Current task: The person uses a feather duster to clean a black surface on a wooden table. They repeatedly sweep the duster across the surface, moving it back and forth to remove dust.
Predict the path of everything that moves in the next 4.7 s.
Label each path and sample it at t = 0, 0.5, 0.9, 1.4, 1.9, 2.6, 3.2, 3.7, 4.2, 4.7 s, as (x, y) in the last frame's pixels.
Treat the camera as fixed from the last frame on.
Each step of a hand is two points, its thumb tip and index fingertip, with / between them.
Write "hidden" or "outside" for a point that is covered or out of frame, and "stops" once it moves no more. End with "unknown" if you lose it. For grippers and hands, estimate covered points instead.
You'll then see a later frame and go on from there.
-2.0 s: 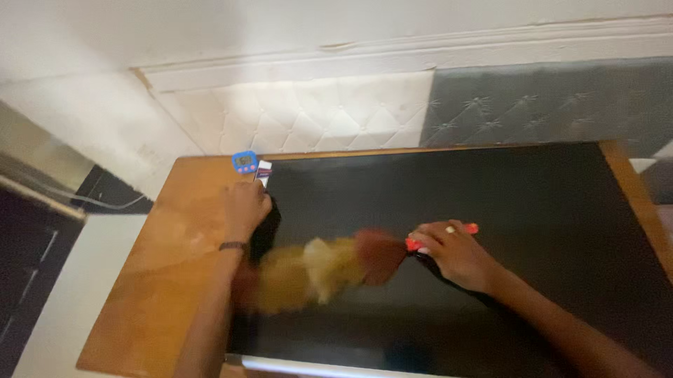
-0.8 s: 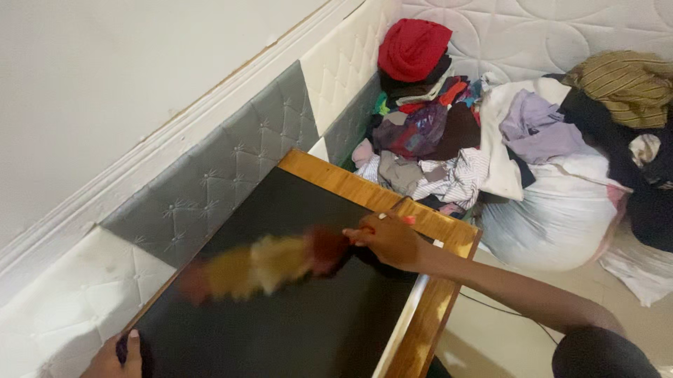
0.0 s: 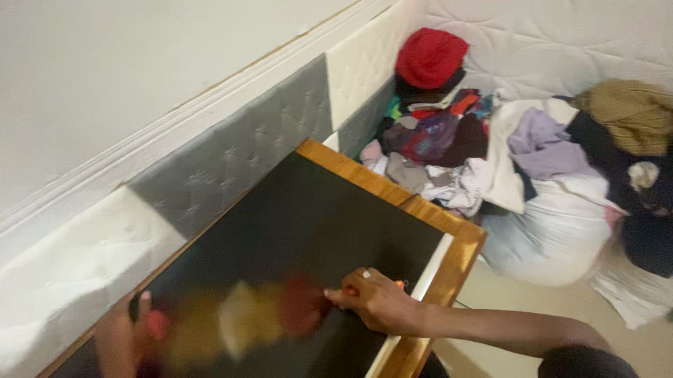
feather duster with red handle: (268, 313) (298, 221) (194, 336) outside (270, 326) (278, 295) (257, 301) outside (164, 374) (217, 270)
left hand: (146, 295)/(135, 296) (133, 299)/(132, 299) (176, 360)/(157, 364) outside (228, 375)/(222, 356) (223, 326)/(226, 308) (207, 334)/(209, 320) outside (210, 371)/outside outside
right hand: (353, 301)/(328, 294) (350, 264)/(341, 244) outside (261, 233)/(255, 215) (321, 159)/(312, 163) (331, 156)/(315, 169) (327, 157)/(313, 171) (309, 170)/(308, 180) (243, 355)/(233, 335) (259, 251)/(254, 238)

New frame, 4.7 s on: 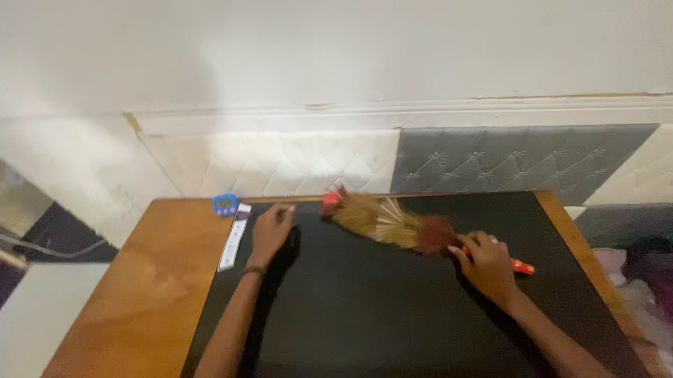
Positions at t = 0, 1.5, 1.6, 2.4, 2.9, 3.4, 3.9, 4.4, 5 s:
feather duster with red handle: (412, 231) (390, 246) (393, 240) (385, 274) (391, 246) (374, 280) (368, 266) (369, 265) (372, 281)
left hand: (293, 209)/(290, 208) (305, 234)/(302, 226) (297, 220)/(296, 216) (264, 203)/(278, 208) (262, 202)/(277, 207) (260, 203)/(275, 208) (283, 208)/(292, 218) (336, 246)/(331, 243) (297, 217)/(300, 222)
right hand: (453, 249)/(458, 237) (452, 259)/(454, 244) (457, 256)/(457, 241) (449, 267)/(442, 251) (449, 265)/(444, 247) (437, 277)/(432, 259) (423, 285)/(420, 265) (425, 288)/(425, 266) (434, 319)/(426, 297)

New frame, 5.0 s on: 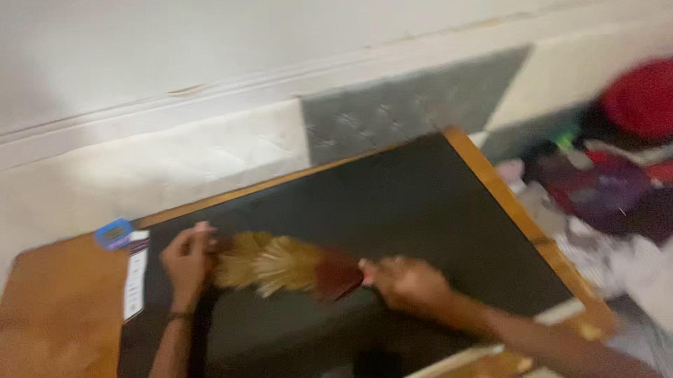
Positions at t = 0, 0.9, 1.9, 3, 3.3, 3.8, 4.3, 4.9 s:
feather duster with red handle: (307, 269) (459, 202) (302, 228) (305, 236) (322, 226) (320, 221) (316, 231) (318, 287)
left hand: (204, 227)/(210, 230) (236, 218)/(223, 222) (143, 266)/(136, 257) (216, 236)/(210, 225) (186, 229)/(193, 221) (220, 242)/(217, 239) (224, 243)/(221, 254) (130, 230)/(145, 233)
right hand: (376, 284)/(363, 264) (515, 237)/(521, 225) (359, 227)/(348, 216) (370, 228)/(361, 210) (381, 221)/(375, 208) (387, 218)/(380, 202) (378, 227)/(369, 211) (381, 254)/(376, 237)

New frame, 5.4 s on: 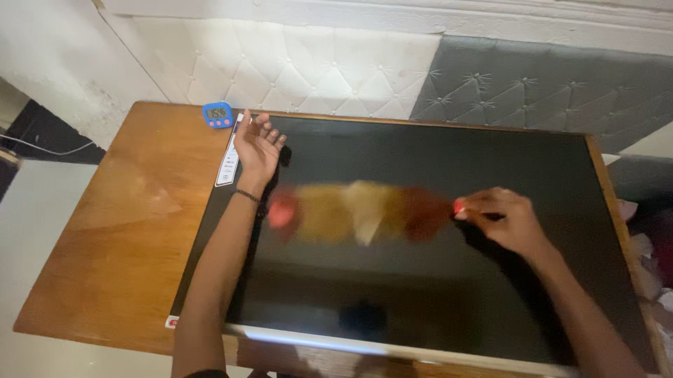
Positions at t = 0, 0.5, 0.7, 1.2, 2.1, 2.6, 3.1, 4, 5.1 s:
feather duster with red handle: (391, 212) (376, 238) (378, 257) (450, 217) (444, 197) (411, 196) (494, 288) (377, 158) (403, 178)
left hand: (245, 113)/(263, 120) (250, 113)/(269, 121) (250, 111)/(272, 120) (273, 111)/(291, 125) (447, 248)/(423, 256) (367, 210)/(365, 191) (452, 237)/(455, 236) (332, 164)/(337, 155) (357, 175)/(359, 153)
right hand: (467, 217)/(462, 206) (453, 242)/(446, 229) (465, 257)/(455, 247) (549, 265)/(544, 252) (433, 269)/(426, 251) (621, 215)/(620, 215) (600, 224)/(598, 217) (600, 226)/(613, 222) (502, 164)/(518, 146)

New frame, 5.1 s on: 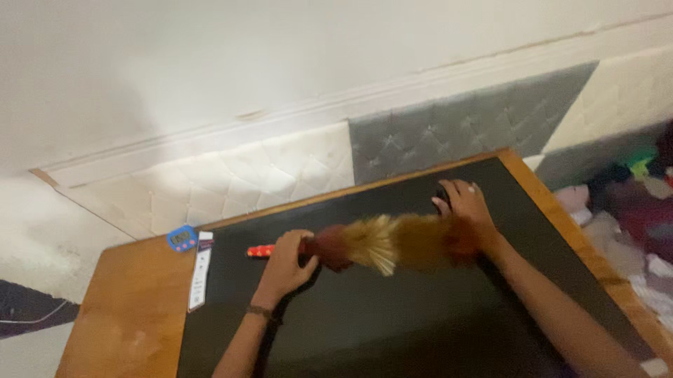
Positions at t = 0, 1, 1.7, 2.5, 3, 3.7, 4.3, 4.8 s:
feather duster with red handle: (357, 245) (361, 242) (355, 239) (363, 240) (409, 302) (362, 268) (377, 241) (366, 235)
left hand: (316, 257)/(311, 237) (314, 254)/(307, 238) (311, 256)/(306, 247) (318, 255)/(308, 250) (362, 301)/(340, 294) (326, 270)/(311, 287) (331, 274)/(332, 263) (322, 266)/(310, 266)
right hand: (438, 201)/(444, 182) (438, 200)/(448, 177) (445, 200)/(444, 181) (449, 186)/(448, 185) (498, 163)/(482, 163) (488, 171)/(478, 170) (485, 172)/(476, 171) (492, 169)/(481, 170)

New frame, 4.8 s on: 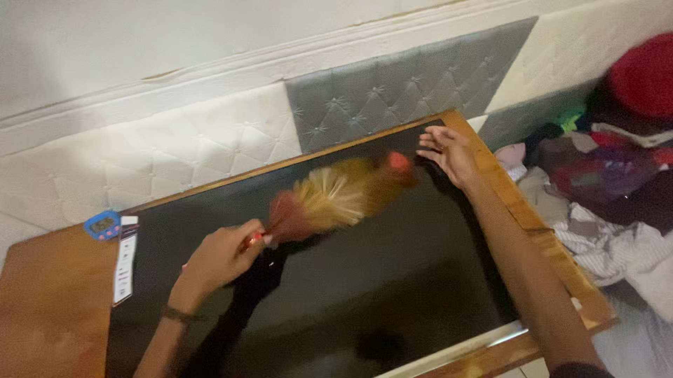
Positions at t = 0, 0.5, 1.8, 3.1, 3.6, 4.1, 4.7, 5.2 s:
feather duster with red handle: (313, 205) (260, 216) (282, 271) (299, 236) (303, 294) (139, 307) (253, 236) (267, 218)
left hand: (267, 241)/(255, 243) (208, 256)/(196, 257) (224, 313)/(220, 296) (247, 260)/(242, 253) (231, 305)/(226, 298) (106, 377)/(90, 373) (205, 238)/(204, 234) (127, 232)/(134, 232)
right hand: (439, 130)/(429, 131) (425, 138)/(418, 140) (403, 152)/(405, 148) (404, 153)/(407, 149) (403, 149)/(410, 149) (406, 154)/(414, 153) (305, 256)/(305, 237) (334, 224)/(330, 208)

